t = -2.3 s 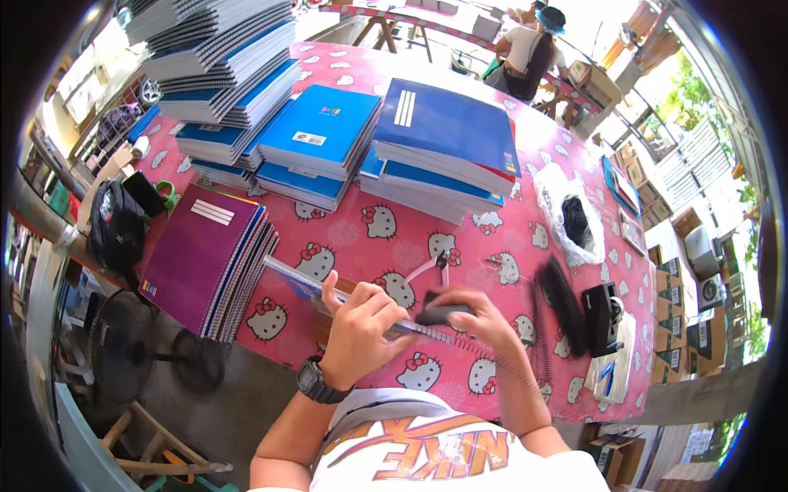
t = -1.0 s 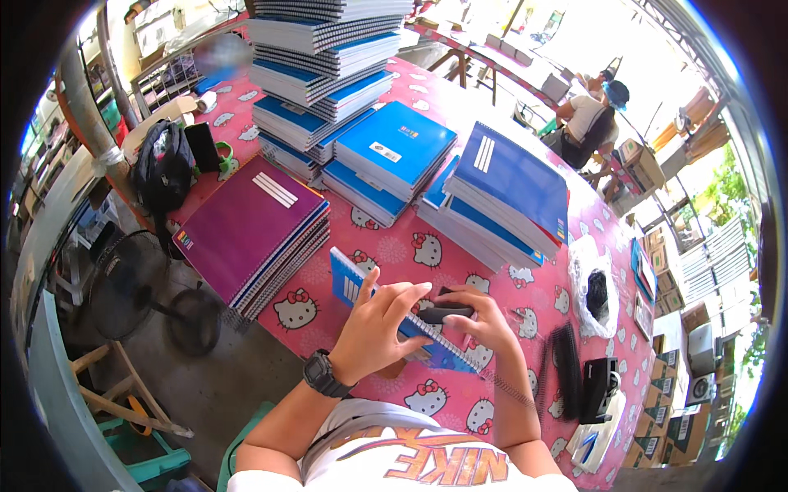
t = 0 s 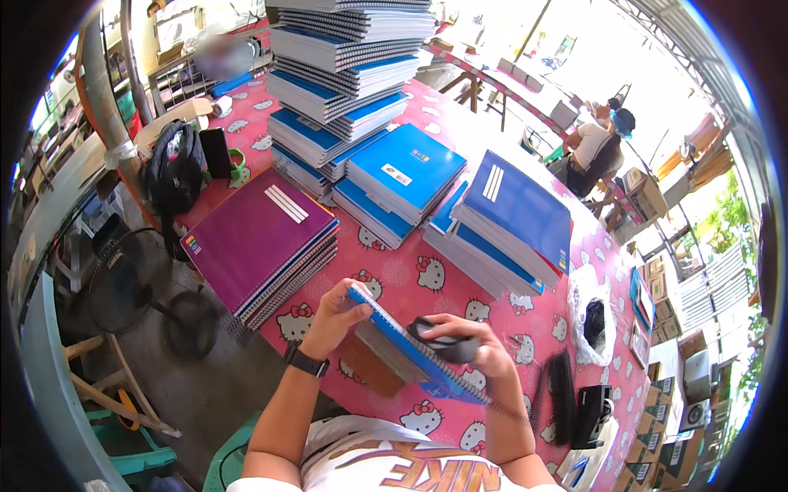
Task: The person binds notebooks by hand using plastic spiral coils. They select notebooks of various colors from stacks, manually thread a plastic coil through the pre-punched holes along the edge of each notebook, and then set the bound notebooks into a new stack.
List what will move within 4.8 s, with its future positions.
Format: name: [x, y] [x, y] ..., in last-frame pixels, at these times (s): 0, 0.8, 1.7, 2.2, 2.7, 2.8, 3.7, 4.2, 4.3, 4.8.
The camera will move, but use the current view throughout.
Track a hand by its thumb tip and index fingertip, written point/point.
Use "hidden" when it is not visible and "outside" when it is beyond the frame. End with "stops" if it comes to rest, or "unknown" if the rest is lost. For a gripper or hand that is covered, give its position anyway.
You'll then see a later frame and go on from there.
light blue notebook: [419, 353] [423, 355] [458, 378] [498, 432] [401, 319] [315, 224] [257, 229] [251, 230] stops
black rubber pad: [446, 343] [413, 306] [474, 331] stops
black spiral coil: [449, 368] [435, 363] [475, 374] [500, 408] [403, 263] [272, 148] [227, 196] stops
left hand: [373, 308]/[368, 292] [372, 304]/[372, 282] [413, 324]/[417, 307] [468, 393]/[469, 379] [281, 255]/[289, 261] [188, 209]/[204, 210] [302, 255]/[294, 226] [307, 267]/[292, 227] stops
right hand: [445, 338]/[423, 319] [418, 313]/[405, 297] [467, 347]/[468, 315] [470, 400]/[489, 388] [551, 373]/[580, 338] [573, 369]/[592, 343] [529, 242]/[536, 234] [510, 230]/[525, 221] [509, 231]/[524, 219] [480, 217]/[493, 198]

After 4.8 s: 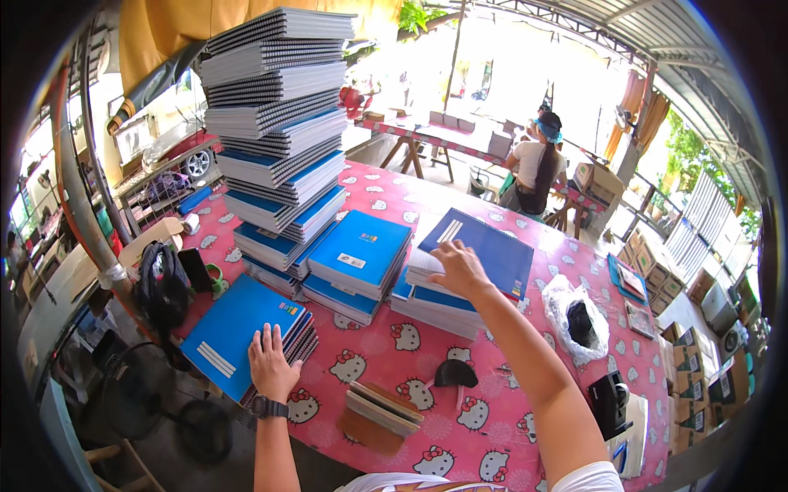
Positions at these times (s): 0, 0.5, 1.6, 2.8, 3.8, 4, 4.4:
dark blue notebook: [480, 250] [480, 252] [409, 401] [378, 396] [377, 392] stops
black spiral coil: hidden hidden hidden hidden [500, 428] [486, 429] [483, 428]
left hand: [297, 362]/[274, 325] [299, 361]/[275, 326] [343, 396]/[337, 376] [313, 353]/[321, 353] [458, 427]/[450, 412] [449, 428]/[456, 414] [446, 428]/[455, 419]
right hand: [433, 275]/[440, 254] [430, 257]/[437, 254] [465, 416]/[467, 399] [480, 425]/[479, 409] [494, 430]/[493, 401] [475, 434]/[471, 419] [474, 430]/[468, 418]

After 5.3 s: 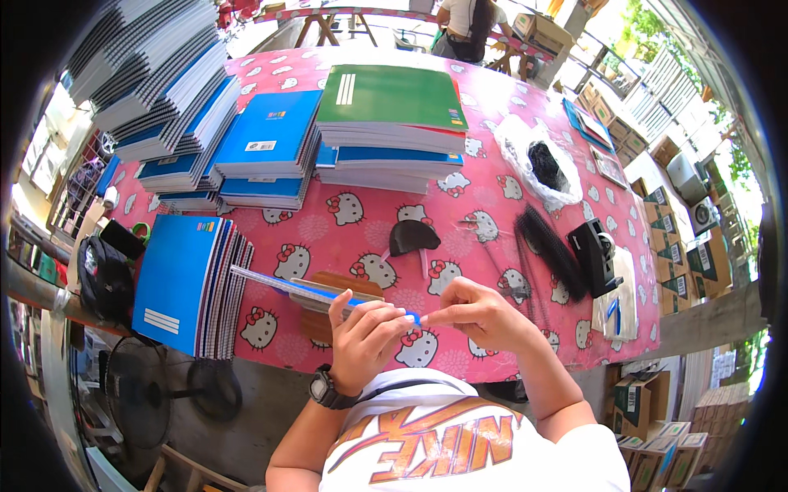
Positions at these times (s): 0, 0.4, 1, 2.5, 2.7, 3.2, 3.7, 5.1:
dark blue notebook: [320, 295] [314, 284] [316, 285] [307, 286] [308, 289] [305, 285] [297, 287] [293, 285]
black rubber pad: [412, 237] [412, 237] [412, 237] [423, 307] [422, 298] [438, 277] [433, 304] [396, 293]
black spiral coil: [456, 322] [450, 307] [453, 309] [464, 332] [464, 328] [462, 319] [453, 324] [440, 318]
left hand: [407, 326]/[409, 319] [409, 313]/[413, 311] [416, 314]/[420, 301] [418, 320]/[421, 307] [417, 316]/[412, 309] [418, 313]/[410, 303] [389, 318]/[375, 306] [373, 306]/[355, 292]
right hand: [449, 323]/[425, 316] [444, 316]/[428, 303] [444, 315]/[435, 291] [434, 326]/[411, 282] [438, 324]/[422, 285] [438, 299]/[429, 269] [470, 303]/[417, 296] [432, 291]/[391, 282]

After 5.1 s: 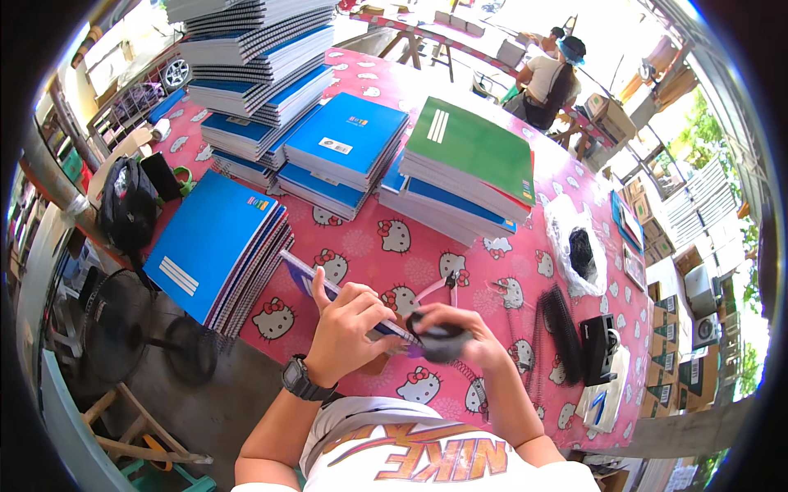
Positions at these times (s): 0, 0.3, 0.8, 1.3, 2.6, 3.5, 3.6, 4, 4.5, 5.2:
dark blue notebook: [332, 295] [375, 319] [369, 323] [348, 313] [382, 315] [415, 327] [418, 336] [432, 343] [414, 338] [408, 333]
black rubber pad: [440, 338] [422, 312] [423, 304] [394, 321] [374, 275] [390, 260] [388, 282] stops
black spiral coil: [465, 370] [456, 360] [452, 360] [436, 353] [405, 320] [428, 307] [438, 323] [436, 314] [409, 330] [418, 321]
left hand: [402, 340]/[391, 322] [400, 335]/[387, 316] [388, 329]/[376, 291] [381, 332]/[360, 270] [321, 273]/[312, 245] [358, 273]/[358, 248] [371, 280]/[372, 256] [424, 321]/[427, 303] [401, 334]/[405, 322] [376, 314]/[367, 300]
right hand: [469, 345]/[428, 324] [444, 329]/[417, 312] [419, 322]/[408, 297] [394, 322]/[379, 292] [373, 274]/[357, 265] [385, 271]/[382, 249] [411, 279]/[406, 251] [435, 337]/[450, 302] [410, 355]/[431, 333] [431, 356]/[463, 303]

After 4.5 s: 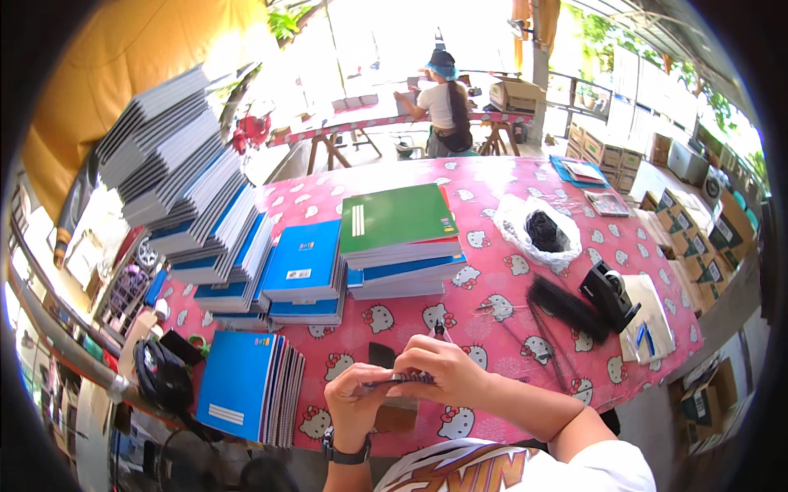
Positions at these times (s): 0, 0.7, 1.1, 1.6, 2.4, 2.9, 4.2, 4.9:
dark blue notebook: [400, 381] [400, 380] [199, 373] [228, 385] [234, 377] [240, 379] stops
green notebook: [396, 216] [396, 216] [396, 216] [396, 216] [395, 216] [371, 336] [371, 384] [362, 380]
black spiral coil: [404, 379] [410, 370] [148, 357] [254, 404] [261, 391] [269, 386] stops
black spiral coil: hidden hidden hidden hidden hidden hidden [532, 348] [474, 381]
left hand: [392, 383]/[386, 373] [365, 377]/[356, 371] [120, 429]/[123, 418] [269, 335]/[262, 327] [290, 340]/[273, 315] [316, 374]/[321, 360] [303, 360]/[303, 348] [447, 389]/[429, 371]
right hand: [394, 393]/[399, 371] [406, 386]/[407, 340] [513, 324]/[515, 310] [478, 362]/[476, 347] [380, 250]/[379, 245] [390, 386]/[381, 387] [507, 329]/[508, 323] [459, 388]/[454, 373]

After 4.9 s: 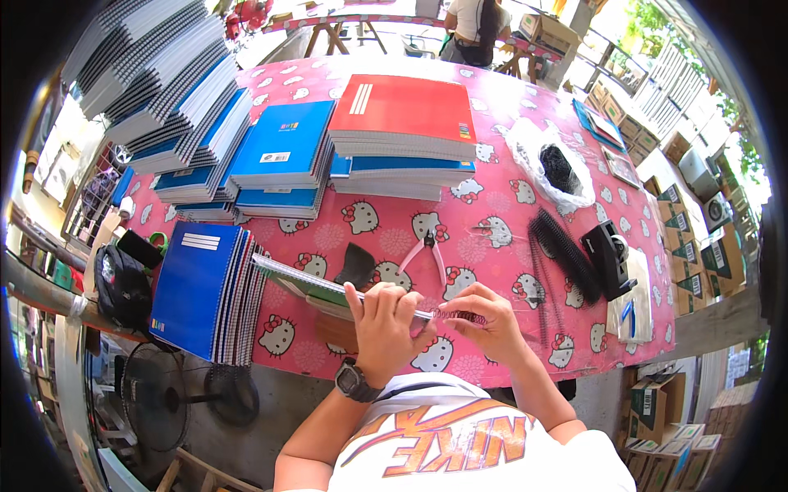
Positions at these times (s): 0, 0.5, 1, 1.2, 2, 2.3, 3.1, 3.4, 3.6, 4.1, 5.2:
dark blue notebook: [195, 285] [195, 285] [195, 285] [195, 285] [195, 285] [195, 285] [195, 285] [207, 281] [211, 281] [192, 289] [192, 289]
green notebook: [332, 292] [334, 291] [338, 282] [334, 284] [337, 282] [334, 287] [349, 291] [349, 291] [349, 291] [337, 293] [322, 293]
black rubber pad: [356, 264] [356, 264] [356, 264] [356, 264] [356, 261] [431, 257] [428, 290] [425, 296] [427, 288] [409, 320] [401, 316]
black spiral coil: [225, 293] [225, 293] [225, 293] [225, 293] [225, 293] [225, 293] [225, 293] [243, 289] [248, 286] [224, 294] [224, 294]
black spiral coil: [465, 317] [459, 310] [459, 314] [474, 311] [468, 329] [463, 330] [489, 331] [489, 331] [489, 331] [498, 349] [491, 335]
left hand: [431, 319]/[414, 294] [432, 316]/[424, 286] [437, 314]/[425, 275] [433, 326]/[432, 291] [443, 324]/[440, 316] [437, 324]/[431, 318] [337, 276]/[308, 242] [150, 317]/[146, 321] [154, 323]/[156, 321] [409, 334]/[393, 303] [387, 321]/[367, 297]
right hand: [448, 322]/[446, 304] [449, 315]/[441, 303] [455, 323]/[439, 309] [454, 319]/[443, 293] [371, 279]/[358, 252] [437, 270]/[428, 251] [471, 297]/[447, 266] [461, 309]/[440, 271] [467, 304]/[444, 269] [473, 319]/[432, 304] [424, 313]/[408, 287]

